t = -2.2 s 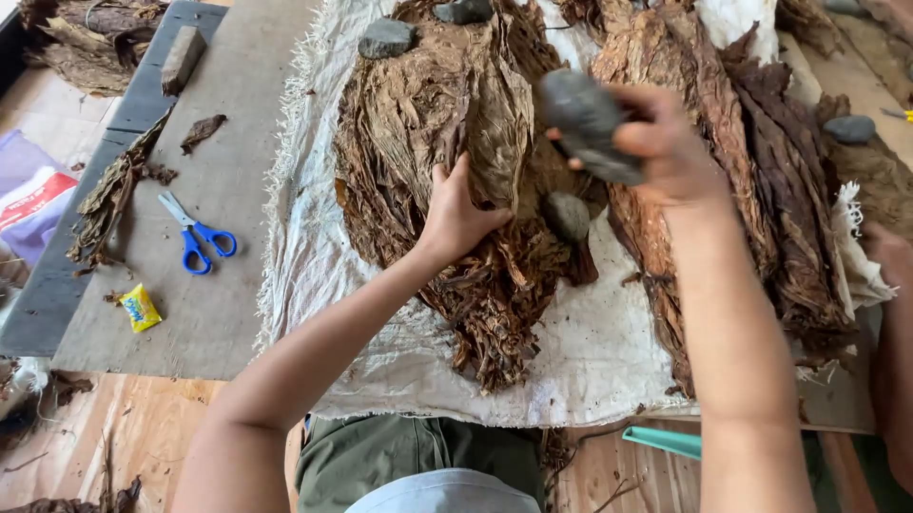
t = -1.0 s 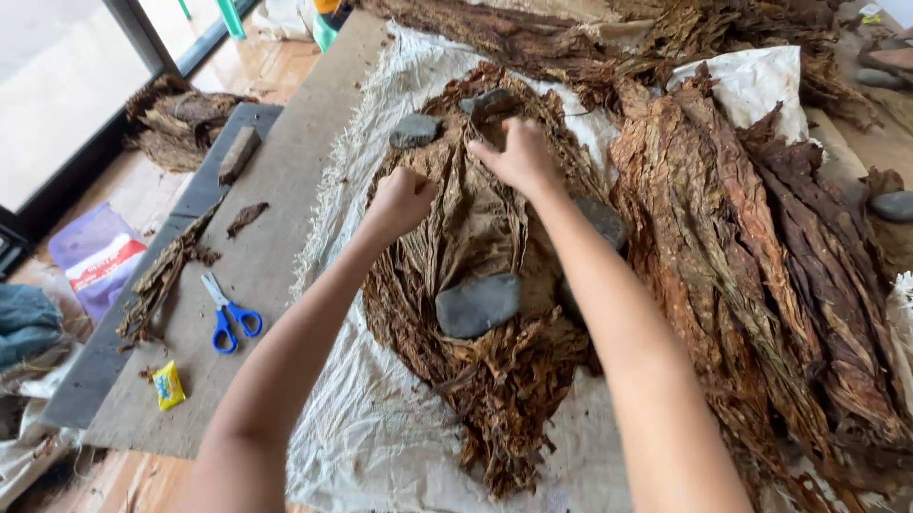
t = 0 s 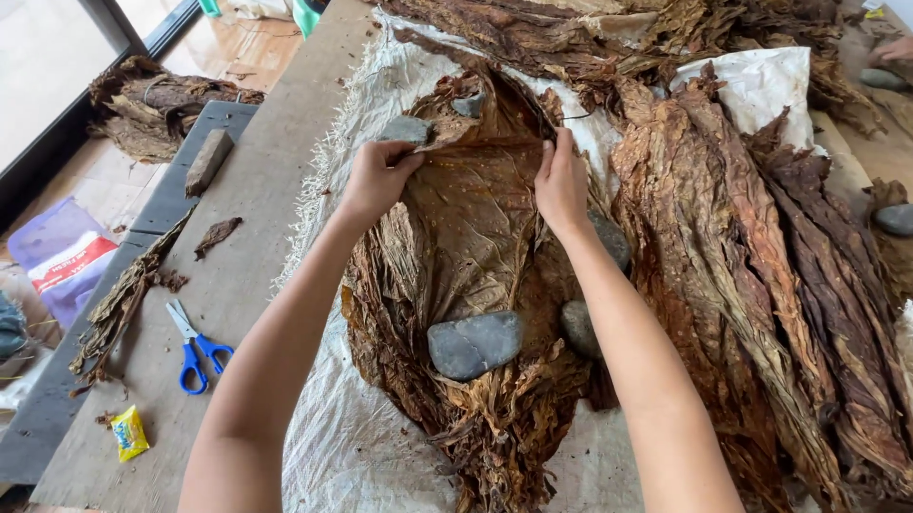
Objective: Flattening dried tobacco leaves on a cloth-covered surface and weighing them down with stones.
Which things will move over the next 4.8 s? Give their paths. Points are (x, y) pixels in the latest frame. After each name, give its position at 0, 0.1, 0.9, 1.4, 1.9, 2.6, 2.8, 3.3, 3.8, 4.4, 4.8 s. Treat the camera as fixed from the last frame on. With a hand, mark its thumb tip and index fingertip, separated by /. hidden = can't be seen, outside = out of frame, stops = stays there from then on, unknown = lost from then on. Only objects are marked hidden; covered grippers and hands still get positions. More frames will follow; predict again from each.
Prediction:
angular light gray stone: (407, 130) (407, 130) (407, 130) (409, 125) (434, 191) (403, 196) stops
round beige-gray stone: (579, 328) (579, 328) (579, 328) (579, 328) (579, 328) (579, 328) (579, 328) (579, 328) (599, 345) (630, 349) (564, 289)
broad brown tobacco leaf: (478, 214) (473, 214) (470, 216) (465, 208) (455, 223) (519, 217) (537, 226) (539, 232) (560, 253) (521, 244) (511, 234)
left hand: (426, 155)/(423, 152) (409, 154)/(418, 153) (408, 177)/(398, 192) (431, 138)/(403, 125) (442, 216)/(433, 183) (532, 223)/(526, 207) (533, 236)/(528, 209) (540, 258)/(524, 216) (589, 383)/(608, 342) (624, 386)/(653, 341) (560, 316)/(600, 255)
right hand: (551, 144)/(544, 139) (552, 142)/(547, 137) (402, 252)/(399, 210) (404, 258)/(394, 225) (411, 253)/(416, 243) (556, 158)/(550, 148) (586, 181)/(584, 177) (591, 250)/(599, 232) (629, 203)/(629, 205) (608, 238)/(605, 240) (596, 268)/(590, 269)

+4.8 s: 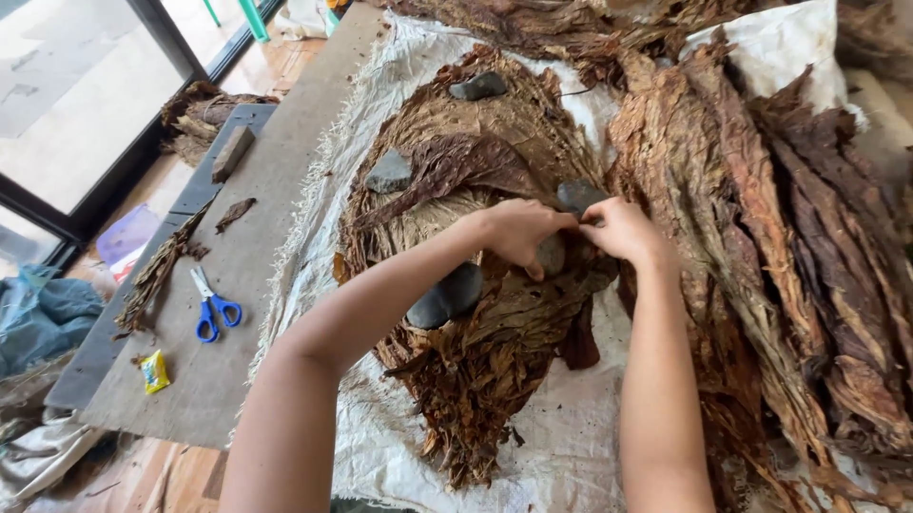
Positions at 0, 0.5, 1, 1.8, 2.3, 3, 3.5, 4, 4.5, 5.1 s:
dark wedge-shaped stone: (478, 87) (478, 87) (478, 87) (478, 87) (478, 87) (497, 82) (489, 81) (367, 116) (349, 141) (349, 141)
dark speckled oval stone: (582, 197) (582, 197) (582, 197) (593, 198) (634, 173) (586, 188) (586, 189) (584, 195) (591, 192) (591, 192)
broad brown tobacco leaf: (478, 192) (475, 195) (473, 192) (492, 209) (495, 204) (491, 218) (491, 218) (491, 218) (476, 211) (493, 189)
left hand: (540, 278)/(581, 217) (554, 274)/(587, 218) (541, 248)/(548, 225) (555, 162)/(559, 151) (578, 151)/(575, 151) (491, 91)/(487, 77) (491, 93)/(471, 91) (369, 126)/(351, 115) (431, 159)/(438, 150) (477, 75)/(482, 75)
right hand: (580, 233)/(577, 234) (582, 246)/(580, 249) (578, 242)/(579, 244) (572, 222)/(609, 189) (603, 185)/(647, 169) (569, 204)/(602, 181) (569, 200)/(600, 182) (572, 205)/(602, 182) (514, 196)/(491, 168) (538, 103)/(535, 81)

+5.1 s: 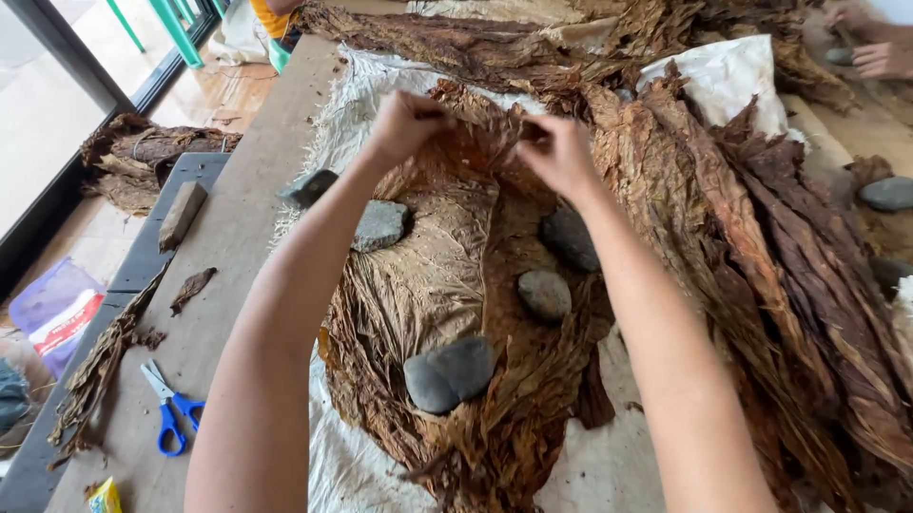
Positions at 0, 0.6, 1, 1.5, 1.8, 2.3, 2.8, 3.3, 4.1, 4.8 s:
dark wedge-shaped stone: (310, 187) (310, 187) (310, 187) (310, 187) (310, 187) (315, 191) (352, 118) (474, 120) (465, 121) (465, 121)
broad brown tobacco leaf: (478, 235) (479, 254) (485, 258) (489, 259) (490, 254) (478, 239) stops
left hand: (451, 117)/(456, 117) (435, 131)/(410, 125) (429, 139)/(416, 147) (502, 140)/(493, 114) (489, 122)/(477, 110) (318, 171)/(309, 180) (361, 130)/(346, 122) (458, 126)/(466, 95) (482, 161)/(467, 155) (461, 175)/(445, 161)
right hand: (516, 144)/(511, 122) (510, 128)/(523, 129) (468, 142)/(473, 128) (470, 153)/(481, 118) (465, 155)/(493, 122) (459, 150)/(489, 126) (457, 149)/(487, 126) (461, 154)/(494, 132) (478, 164)/(491, 153) (471, 180)/(500, 166)

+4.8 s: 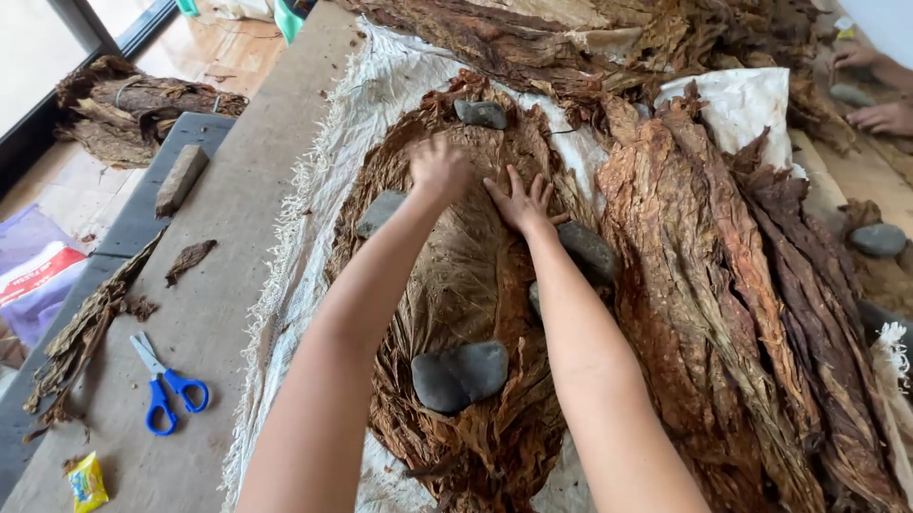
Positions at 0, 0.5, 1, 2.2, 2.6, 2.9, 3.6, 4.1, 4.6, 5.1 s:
large flat blue-gray stone: (459, 375) (459, 375) (459, 375) (467, 362) (461, 363) (465, 364) (498, 388) (482, 382) (466, 377) (477, 359)
left hand: (470, 169)/(453, 150) (501, 224)/(494, 200) (504, 229)/(492, 193) (455, 416)/(451, 344) (450, 426)/(447, 344) (467, 426)/(458, 349) (483, 340)/(493, 312) (385, 359)/(404, 333) (398, 358)/(415, 369) (388, 283)/(386, 293)
right hand: (483, 176)/(511, 164) (488, 168)/(515, 159) (488, 194)/(471, 202) (556, 456)/(546, 451) (585, 356)/(569, 341) (593, 368)/(579, 362) (523, 379)/(521, 338) (481, 416)/(475, 358) (450, 427)/(459, 348) (453, 399)/(477, 339)

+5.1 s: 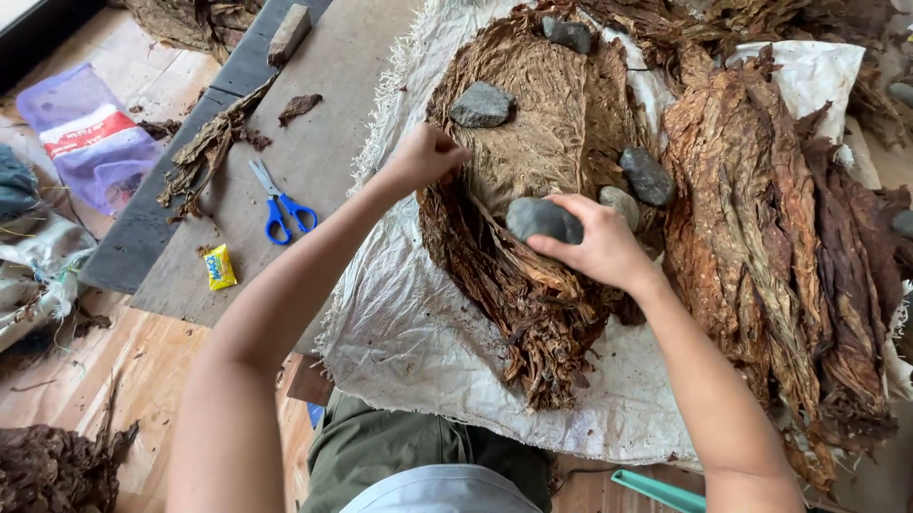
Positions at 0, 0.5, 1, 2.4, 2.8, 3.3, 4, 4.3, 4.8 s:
large flat blue-gray stone: (545, 222) (528, 236) (580, 207) (538, 237) stops
long crumpled tobacco leaf: hidden hidden hidden hidden hidden hidden (812, 164) (795, 227) (884, 158)
left hand: (466, 158)/(460, 169) (486, 157)/(463, 156) (470, 145)/(462, 138) (530, 148)/(529, 120) (536, 157)/(533, 126) stops
right hand: (525, 245)/(542, 212) (509, 268)/(528, 216) (573, 219)/(577, 189) (519, 157)/(537, 106) (513, 155)/(532, 113) (519, 181)/(539, 134) (840, 199)/(835, 191) (867, 147)/(845, 168) outside

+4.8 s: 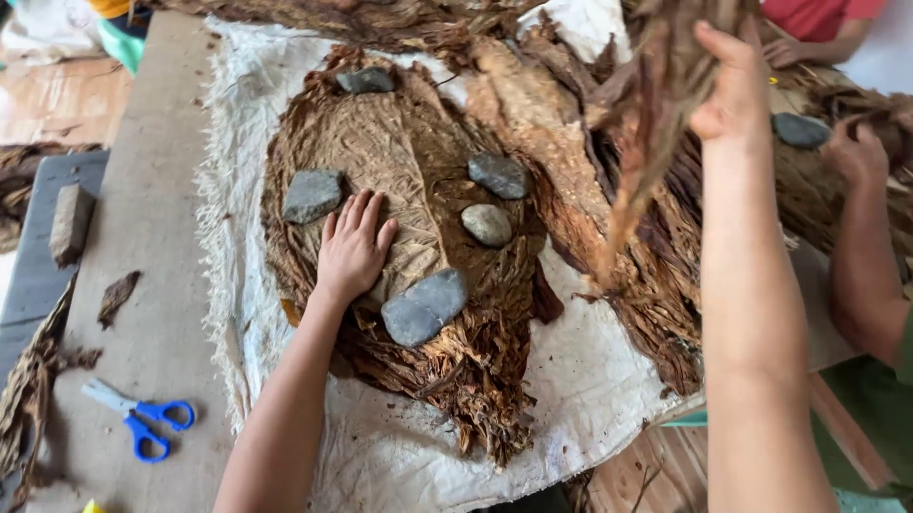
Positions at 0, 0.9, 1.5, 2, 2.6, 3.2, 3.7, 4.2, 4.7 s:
long crumpled tobacco leaf: (671, 93) (473, 184) (415, 172) (427, 172) (444, 172) (446, 138) (388, 131) (404, 146) (421, 165)
right hand: (695, 24)/outside (433, 128)/(421, 133) (380, 179)/(375, 150) unknown

